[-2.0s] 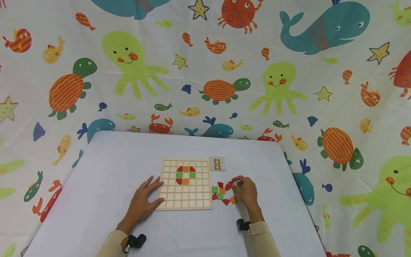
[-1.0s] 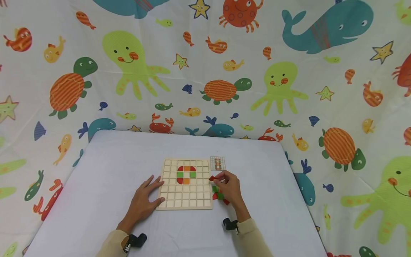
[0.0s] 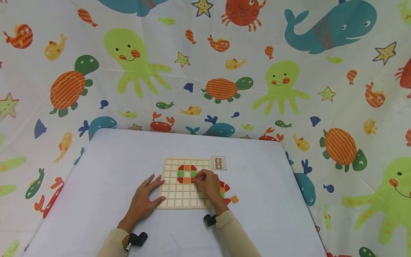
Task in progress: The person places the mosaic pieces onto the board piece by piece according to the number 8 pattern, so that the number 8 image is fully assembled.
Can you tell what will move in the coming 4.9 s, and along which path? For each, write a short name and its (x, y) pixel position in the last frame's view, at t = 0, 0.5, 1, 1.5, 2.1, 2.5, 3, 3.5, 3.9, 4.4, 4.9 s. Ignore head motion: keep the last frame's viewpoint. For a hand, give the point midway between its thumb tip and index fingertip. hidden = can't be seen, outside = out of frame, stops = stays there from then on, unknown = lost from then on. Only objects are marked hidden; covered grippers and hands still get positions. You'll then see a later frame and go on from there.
red quarter-circle mosaic piece: (222, 183) (222, 183) (221, 183) (220, 183) (216, 181) (201, 182) (182, 184) (179, 188) stops
right hand: (191, 179) (189, 180) (207, 179) (218, 183) (213, 182) (197, 183) (178, 186) (175, 189) (176, 187) (178, 187) (201, 185)

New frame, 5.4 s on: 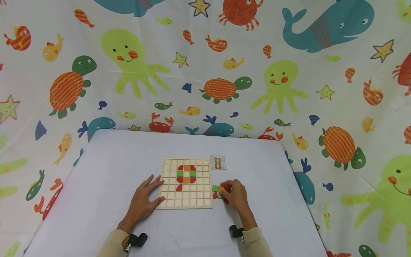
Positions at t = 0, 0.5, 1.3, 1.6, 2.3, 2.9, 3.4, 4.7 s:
orange square mosaic piece: (222, 189) (221, 189) (193, 185) (188, 187) stops
red quarter-circle mosaic piece: (227, 189) (227, 189) (227, 189) (227, 189) (227, 189) (227, 188) (227, 187) (201, 186)
right hand: (217, 190) (217, 188) (190, 184) (184, 185) (183, 187) (210, 186) (223, 190) (198, 184)

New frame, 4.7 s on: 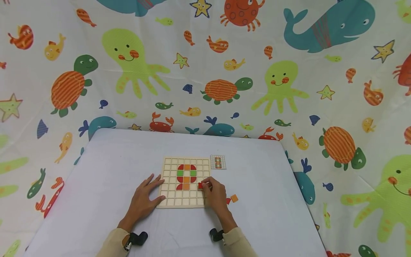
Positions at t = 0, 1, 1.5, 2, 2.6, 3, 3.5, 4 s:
green square mosaic piece: (215, 187) (215, 187) (215, 187) (215, 187) (215, 187) (215, 188) (202, 187) (184, 191)
right hand: (198, 184) (189, 187) (195, 185) (214, 184) (213, 189) (213, 188) (200, 186) (182, 191)

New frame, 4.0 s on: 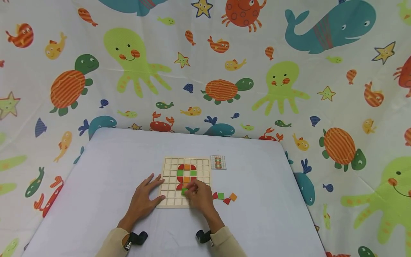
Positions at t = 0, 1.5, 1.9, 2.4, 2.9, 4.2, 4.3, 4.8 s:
green square mosaic piece: (221, 196) hidden (221, 194) (221, 195) (213, 192) (192, 194) stops
right hand: (182, 191) (201, 191) (216, 195) (217, 197) (209, 192) (191, 192) (194, 191) (215, 194)

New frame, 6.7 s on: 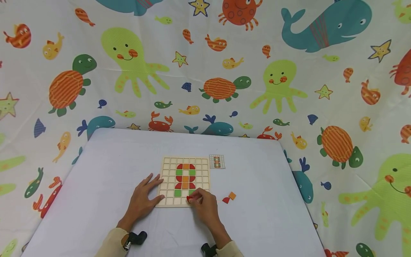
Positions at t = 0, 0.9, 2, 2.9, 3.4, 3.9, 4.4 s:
red quarter-circle mosaic piece: (189, 198) (177, 200) stops
orange square mosaic piece: (232, 196) (232, 196) (232, 195) (223, 194) (196, 199) (186, 200) (185, 201)
right hand: (185, 199) (174, 200) (225, 194) (220, 193) (194, 198) (184, 199) (186, 198)

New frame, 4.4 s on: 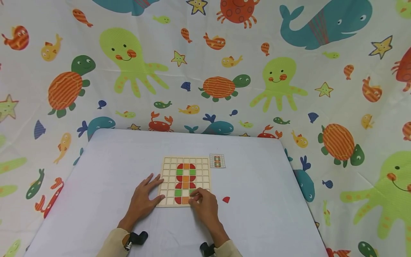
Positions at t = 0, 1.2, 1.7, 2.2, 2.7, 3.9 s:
red quarter-circle mosaic piece: (226, 200) (225, 197) (224, 197) (224, 192) (212, 195) (192, 199)
right hand: (187, 198) (224, 201) (221, 201) (222, 195) (208, 194) (189, 198)

